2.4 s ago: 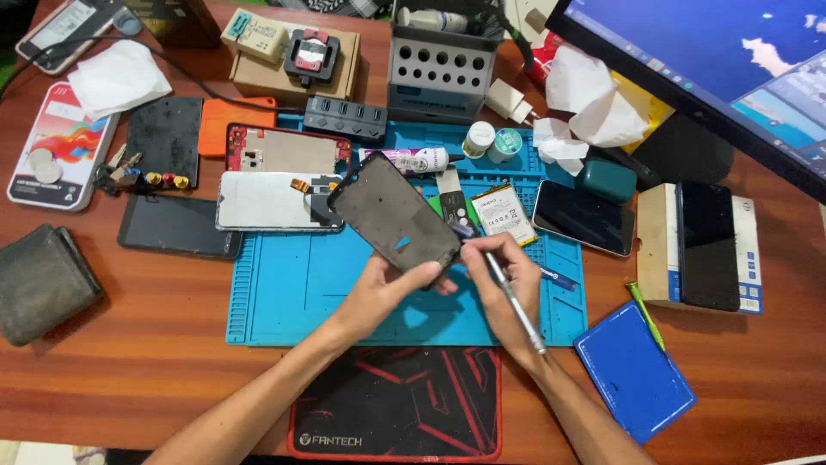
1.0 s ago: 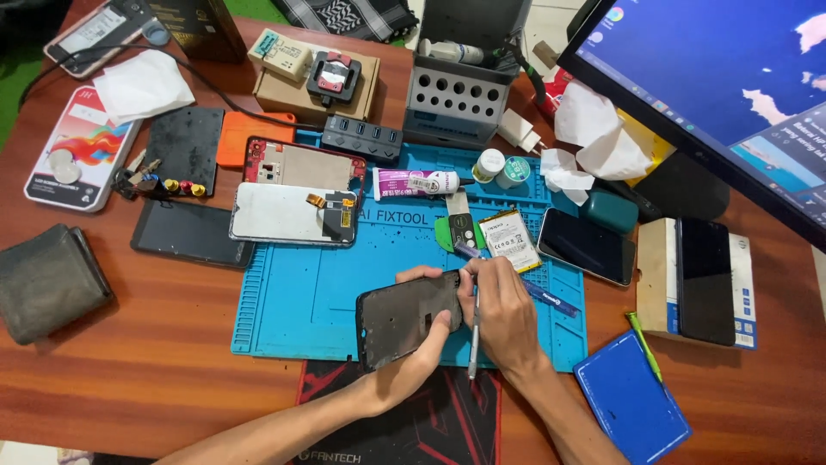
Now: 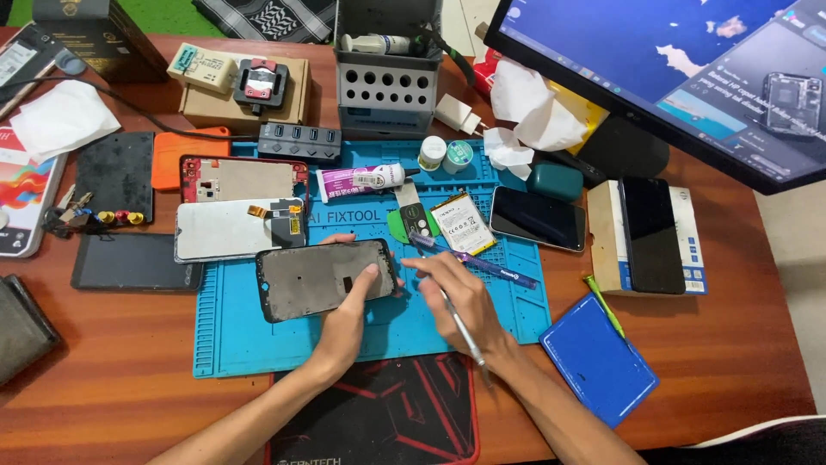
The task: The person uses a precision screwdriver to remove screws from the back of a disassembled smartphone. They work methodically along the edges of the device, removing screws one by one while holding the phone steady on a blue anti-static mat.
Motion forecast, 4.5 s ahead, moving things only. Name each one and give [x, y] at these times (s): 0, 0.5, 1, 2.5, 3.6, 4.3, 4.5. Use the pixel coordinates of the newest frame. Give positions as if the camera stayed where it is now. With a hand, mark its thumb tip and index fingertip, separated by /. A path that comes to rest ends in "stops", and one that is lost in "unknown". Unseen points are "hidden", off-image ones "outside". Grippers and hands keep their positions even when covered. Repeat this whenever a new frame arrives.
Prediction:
black and grey phone frame: [325, 279] [317, 278] [320, 281] [307, 259] stops
slim silver precision tool: [454, 314] [433, 312] [432, 307] [435, 330] [428, 327] [442, 324] [439, 323]
left hand: [371, 254]/[372, 241] [386, 239]/[377, 252] [366, 264]/[372, 252] [351, 264]/[362, 232] [358, 264]/[372, 237] [354, 261]/[370, 234] [361, 263]/[378, 239]
right hand: [419, 275]/[403, 264] [396, 284]/[395, 279] [405, 283]/[406, 276] [400, 302]/[394, 304] [391, 302]/[399, 307] [407, 294]/[407, 291] [405, 293]/[407, 289]

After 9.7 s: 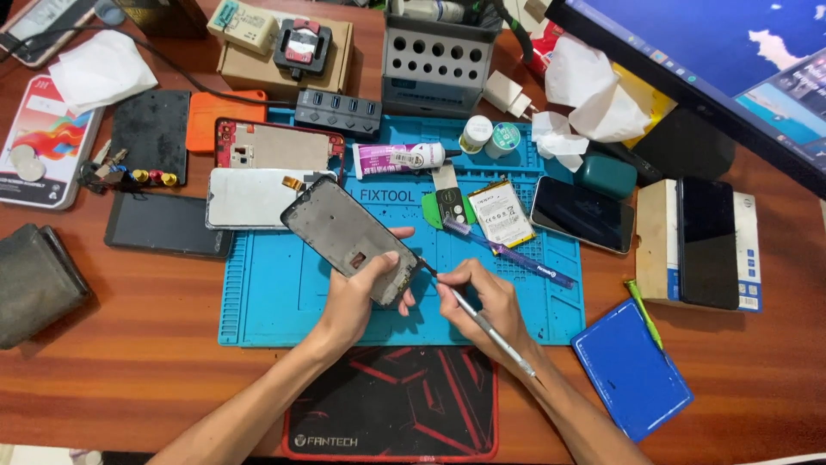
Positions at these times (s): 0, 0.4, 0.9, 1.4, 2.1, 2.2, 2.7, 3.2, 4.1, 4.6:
black and grey phone frame: [350, 242] [352, 241] [349, 243] [347, 243] [351, 242] [360, 247] [361, 245] [369, 252] [354, 241] [356, 241]
left hand: [394, 254]/[412, 225] [397, 256]/[414, 226] [397, 255]/[414, 225] [394, 253]/[407, 221] [398, 253]/[413, 222] [406, 261]/[422, 232] [406, 263]/[422, 232] [416, 270]/[431, 237] [401, 260]/[415, 226] [400, 260]/[416, 230]
right hand: [440, 287]/[444, 284] [440, 286]/[443, 286] [434, 282]/[434, 278] [434, 288]/[438, 288] [430, 283]/[433, 288] [424, 284]/[429, 288] [428, 283]/[435, 285] [424, 286]/[431, 286] [442, 289]/[443, 280] [442, 286]/[443, 285]

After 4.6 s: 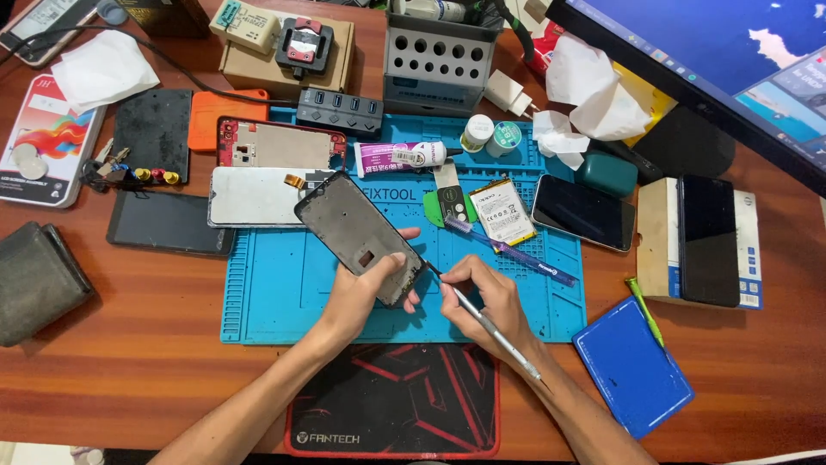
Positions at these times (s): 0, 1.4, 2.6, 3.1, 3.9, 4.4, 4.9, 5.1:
black and grey phone frame: [359, 239] [361, 246] [359, 243] [359, 239] [358, 238] [361, 240] [371, 240] [378, 247]
left hand: [402, 258]/[418, 228] [403, 254]/[425, 239] [407, 254]/[426, 242] [403, 260]/[422, 231] [402, 258]/[419, 230] [407, 256]/[429, 247] [412, 268]/[428, 236] [415, 274]/[433, 248]

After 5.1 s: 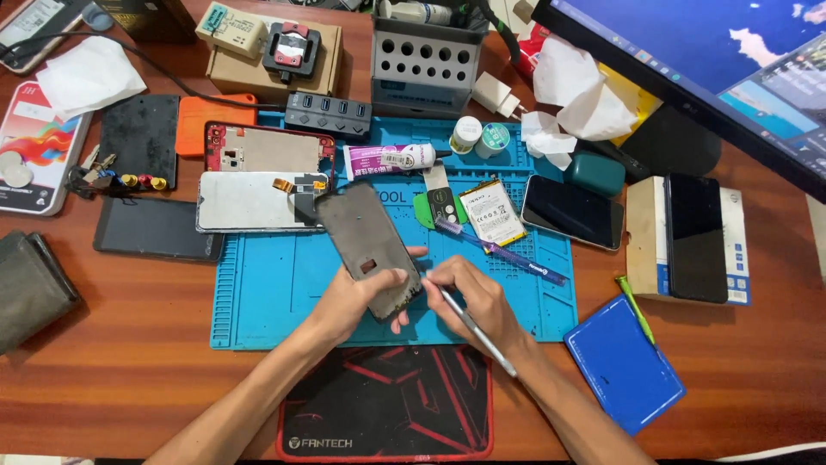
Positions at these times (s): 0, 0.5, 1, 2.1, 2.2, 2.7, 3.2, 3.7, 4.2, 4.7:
black and grey phone frame: [368, 251] [354, 244] [348, 241] [356, 249] [355, 245] [364, 252] [355, 248] stops
left hand: [405, 277]/[424, 250] [401, 253]/[412, 236] [394, 250]/[403, 230] [413, 260]/[400, 231] [410, 260]/[396, 231] [414, 263]/[412, 234] [402, 251]/[414, 228] [374, 243]/[377, 223] [373, 245]/[375, 230] [374, 244]/[375, 230]
right hand: [425, 281]/[430, 285] [423, 288]/[427, 288] [429, 288]/[432, 292] [420, 287]/[425, 289] [418, 284]/[425, 286] [420, 290]/[430, 290] [430, 292]/[432, 290] [428, 295]/[432, 292] [423, 298]/[426, 298] [422, 299]/[426, 299]

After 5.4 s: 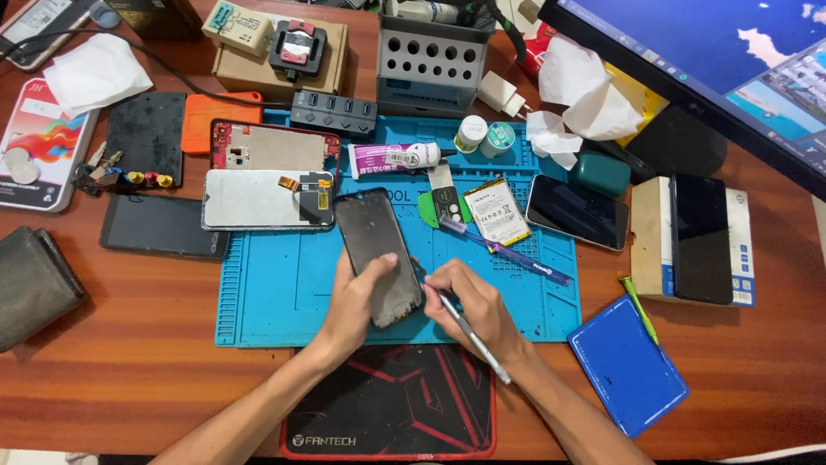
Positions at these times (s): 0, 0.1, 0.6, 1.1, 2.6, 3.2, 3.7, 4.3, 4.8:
black and grey phone frame: [378, 257] [381, 261] [394, 272] [382, 262] [391, 271] [385, 264] [383, 270] [384, 274] [390, 280]
left hand: [394, 256]/[391, 238] [396, 260]/[397, 238] [410, 270]/[414, 250] [398, 260]/[394, 241] [411, 270]/[409, 253] [402, 263]/[401, 244] [402, 269]/[384, 227] [398, 267]/[381, 223] [403, 272]/[385, 226]

